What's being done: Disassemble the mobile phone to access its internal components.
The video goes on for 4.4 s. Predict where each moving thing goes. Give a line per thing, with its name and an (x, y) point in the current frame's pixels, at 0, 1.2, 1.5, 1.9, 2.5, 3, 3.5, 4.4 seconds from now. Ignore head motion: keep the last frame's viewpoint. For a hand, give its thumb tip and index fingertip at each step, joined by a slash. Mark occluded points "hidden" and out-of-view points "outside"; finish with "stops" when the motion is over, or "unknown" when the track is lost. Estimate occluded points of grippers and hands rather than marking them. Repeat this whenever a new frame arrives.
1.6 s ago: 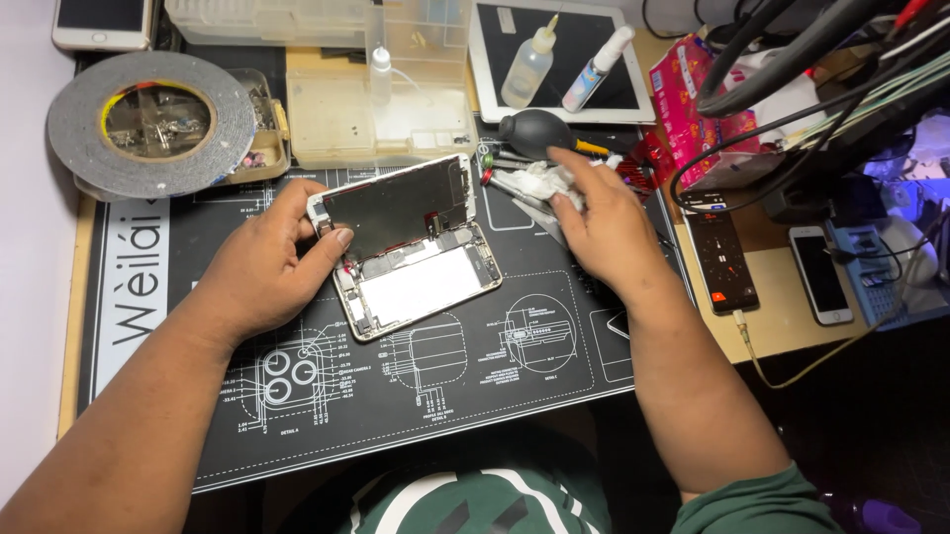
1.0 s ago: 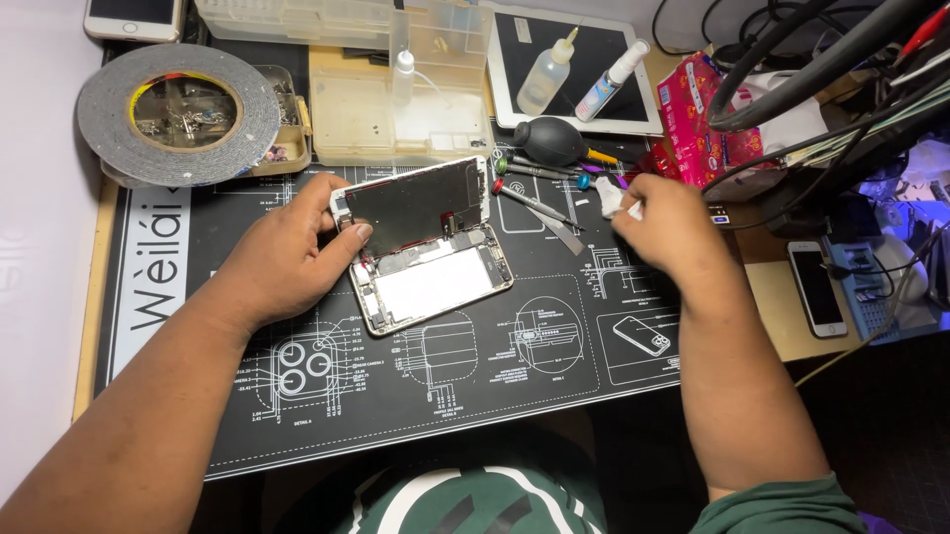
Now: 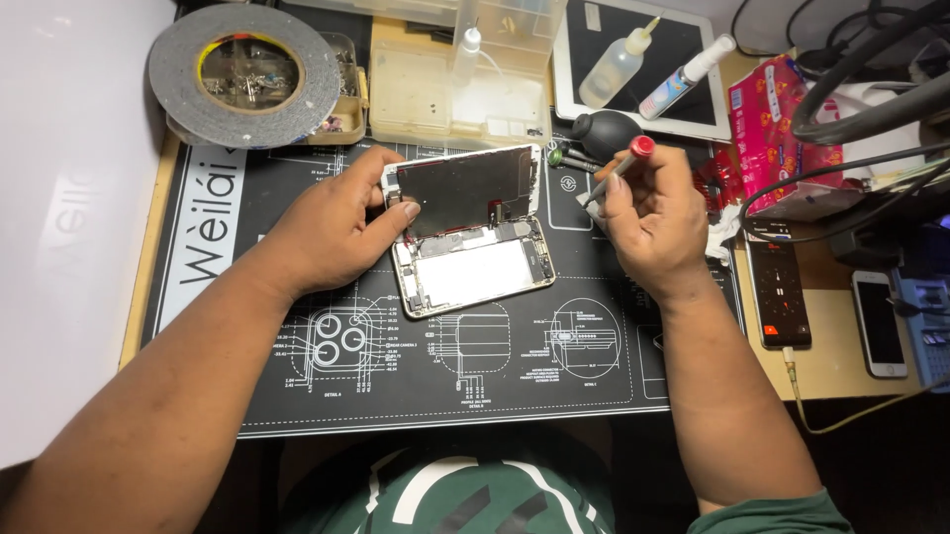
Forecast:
red-capped precision screwdriver: (615, 172) (571, 202) (540, 213) (519, 222) (511, 224) (499, 229) (505, 228) (510, 223)
right hand: (615, 181)/(622, 156) (566, 215)/(615, 142) (536, 227)/(578, 159) (521, 231)/(549, 165) (510, 233)/(528, 183) (505, 231)/(500, 199) (505, 235)/(510, 190) (509, 237)/(524, 180)

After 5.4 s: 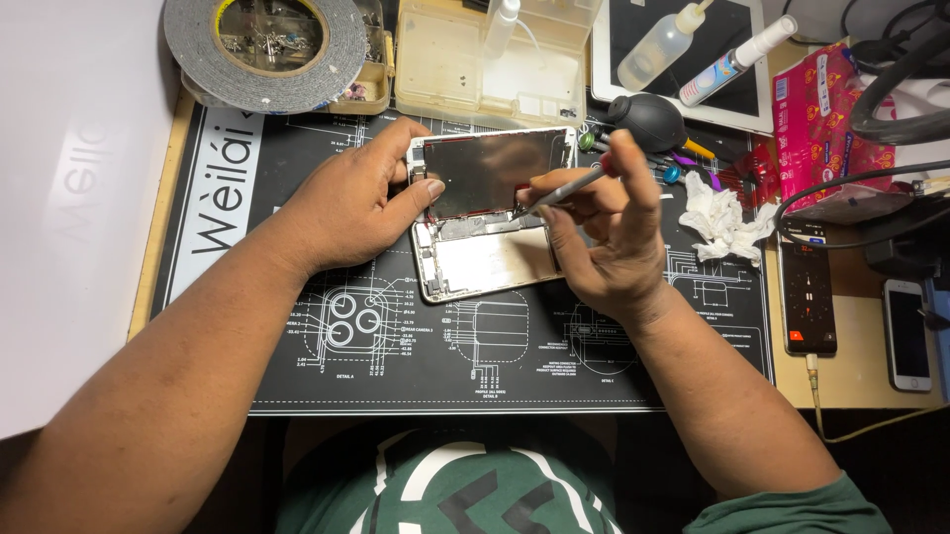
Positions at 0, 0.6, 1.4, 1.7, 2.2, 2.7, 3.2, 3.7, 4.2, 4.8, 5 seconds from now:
red-capped precision screwdriver: (567, 188) (666, 3) (574, 4) (576, 7) outside outside (647, 143) (643, 150) (631, 160) (624, 164) (620, 168)
white-framed phone screen assembly: (493, 174) (494, 187) (501, 206) (497, 206) (501, 208) (501, 207) (500, 205) (498, 206) (496, 205) (490, 204) (487, 210)
left hand: (418, 185)/(428, 159) (428, 196)/(427, 162) (438, 208)/(440, 176) (434, 208)/(439, 174) (436, 209)/(439, 173) (438, 210)/(440, 176) (440, 205)/(443, 165) (425, 204)/(444, 173) (426, 204)/(444, 172) (432, 206)/(440, 162) (439, 198)/(437, 173)
right hand: (545, 214)/(624, 134) (601, 66)/(615, 12) (539, 89)/(541, 8) (535, 72)/(543, 5) (531, 89)/(542, 3) (564, 50)/outside (620, 167)/(661, 108) (615, 154)/(630, 137) (607, 162)/(621, 149) stops

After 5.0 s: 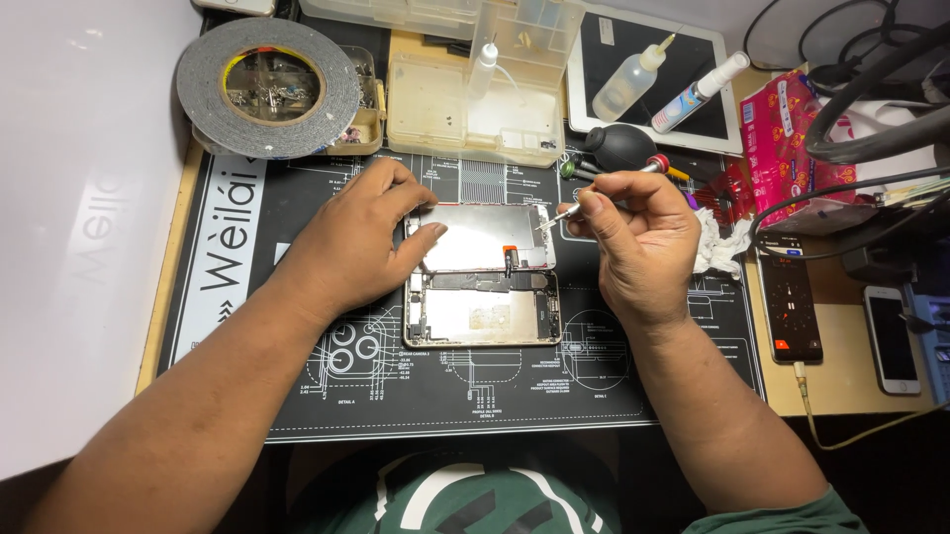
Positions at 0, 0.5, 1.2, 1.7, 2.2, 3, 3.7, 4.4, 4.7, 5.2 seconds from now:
red-capped precision screwdriver: (603, 194) (562, 202) (629, 175) (650, 163) (648, 163) (651, 163) (648, 164) (640, 163) (628, 168) (626, 171)
left hand: (435, 229)/(431, 206) (507, 248)/(505, 235) (493, 212)/(492, 211) (526, 132)/(523, 128) (517, 117)/(512, 120) (531, 135)/(530, 144) (528, 138)/(534, 145) (433, 268)/(402, 202) (461, 252)/(406, 182) (457, 259)/(432, 190)
right hand: (591, 196)/(601, 181) (546, 207)/(556, 193) (615, 174)/(627, 164) (632, 161)/(646, 151) (631, 162)/(642, 151) (638, 159)/(645, 149) (633, 161)/(639, 150) (624, 165)/(628, 154) (610, 174)/(616, 157) (607, 189)/(609, 155)

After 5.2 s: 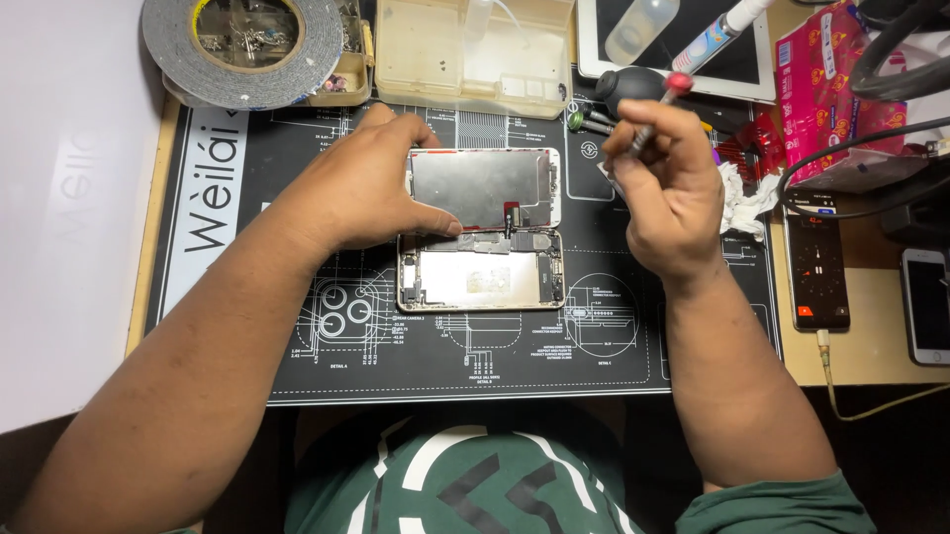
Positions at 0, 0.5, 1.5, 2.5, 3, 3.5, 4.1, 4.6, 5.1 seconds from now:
red-capped precision screwdriver: (646, 133) (535, 298) (511, 90) outside outside (749, 48) (758, 48) (735, 112) (636, 209)
small clear needle-tip bottle: (484, 11) (484, 11) (484, 11) outside outside (728, 61) (729, 54) (747, 42) (747, 42)
small metal connector bracket: (493, 243) (497, 247) hidden (492, 38) stops
left hand: (458, 233)/(432, 158) (451, 211)/(442, 162) (437, 206)/(434, 152) (448, 203)/(437, 151) (444, 198)/(436, 152) (441, 197)/(435, 146) (443, 197)/(435, 146) (443, 200)/(440, 146) (432, 176)/(452, 145)
right hand: (623, 154)/(627, 115) (534, 259)/(504, 239) (513, 64)/(511, 59) outside outside (747, 53)/(755, 46) (750, 55)/(775, 30) (707, 101)/(711, 93) (615, 221)/(599, 194)

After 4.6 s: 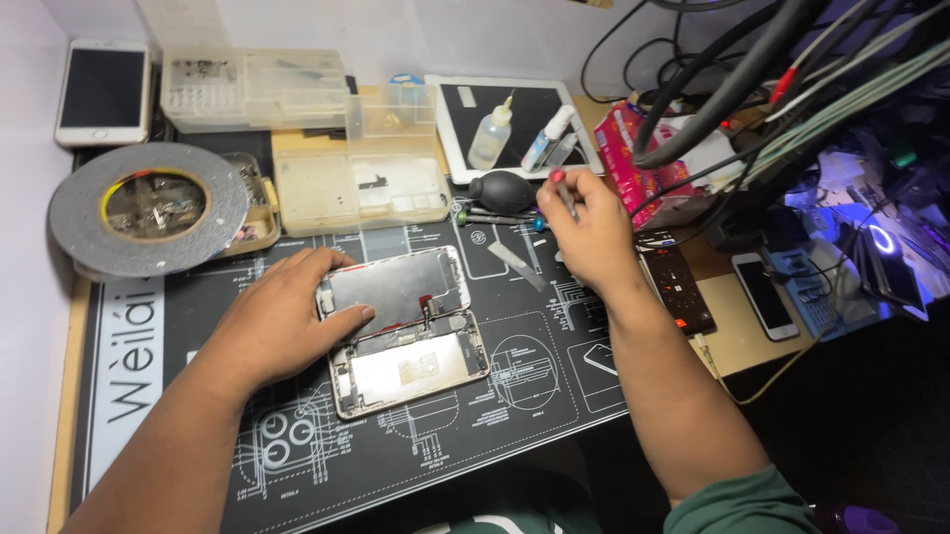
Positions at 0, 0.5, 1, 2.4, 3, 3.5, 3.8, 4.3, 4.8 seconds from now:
red-capped precision screwdriver: (567, 199) (511, 288) (542, 293) (511, 346) (507, 348) (510, 349) (505, 344) (474, 354) (409, 405)
left hand: (360, 315)/(349, 270) (346, 297)/(359, 269) (341, 291)/(360, 264) (364, 289)/(368, 262) (365, 289)/(369, 260) (366, 290)/(371, 263) (367, 289)/(371, 262) (366, 289)/(368, 262) (365, 285)/(360, 268)
right hand: (546, 195)/(547, 188) (499, 301)/(482, 283) (529, 306)/(550, 258) (484, 321)/(448, 328) (484, 317)/(454, 327) (487, 318)/(452, 327) (486, 313)/(455, 322) (447, 365)/(472, 385) (426, 412)/(402, 393)

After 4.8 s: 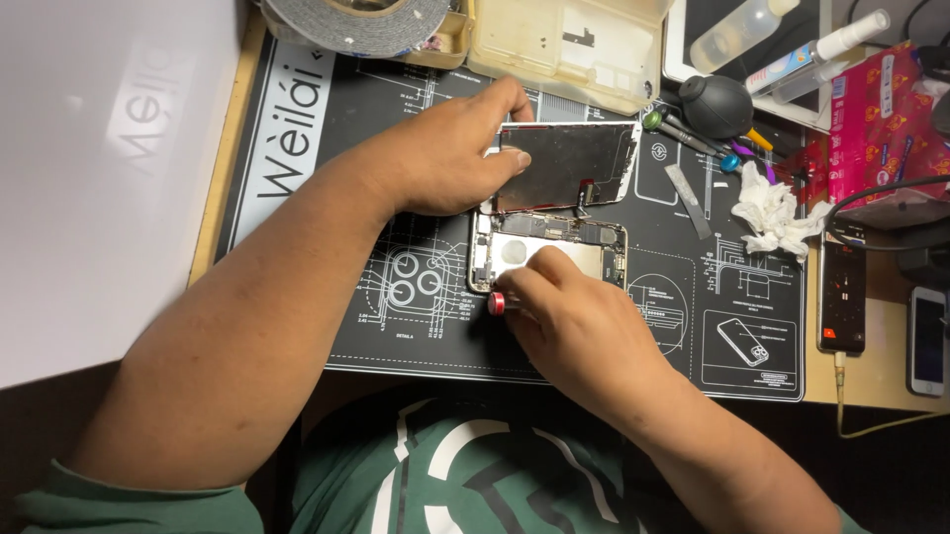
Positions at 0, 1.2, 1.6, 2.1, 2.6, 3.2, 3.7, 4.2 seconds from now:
red-capped precision screwdriver: (511, 303) (552, 250) (517, 271) (580, 285) (654, 288) (675, 287) (665, 289) (670, 297)
white-framed phone screen assembly: (564, 165) (563, 171) (561, 172) (570, 166) (538, 125) (449, 95) (266, 142) (279, 142)
open phone body with logic board: (546, 255) (565, 258) (570, 252) (566, 242) stops
left hand: (520, 157)/(517, 135) (518, 176)/(523, 158) (516, 174)/(522, 155) (525, 160)/(534, 141) (490, 100)/(499, 82) (382, 88)/(375, 73) (266, 208)/(224, 158) (320, 217)/(227, 143)
right hand: (525, 317)/(509, 288) (528, 247)/(557, 269) (529, 274)/(539, 256) (561, 266)/(584, 280) (624, 272)/(642, 295) (638, 272)/(648, 289) (633, 273)/(643, 288) (640, 279)/(646, 295)

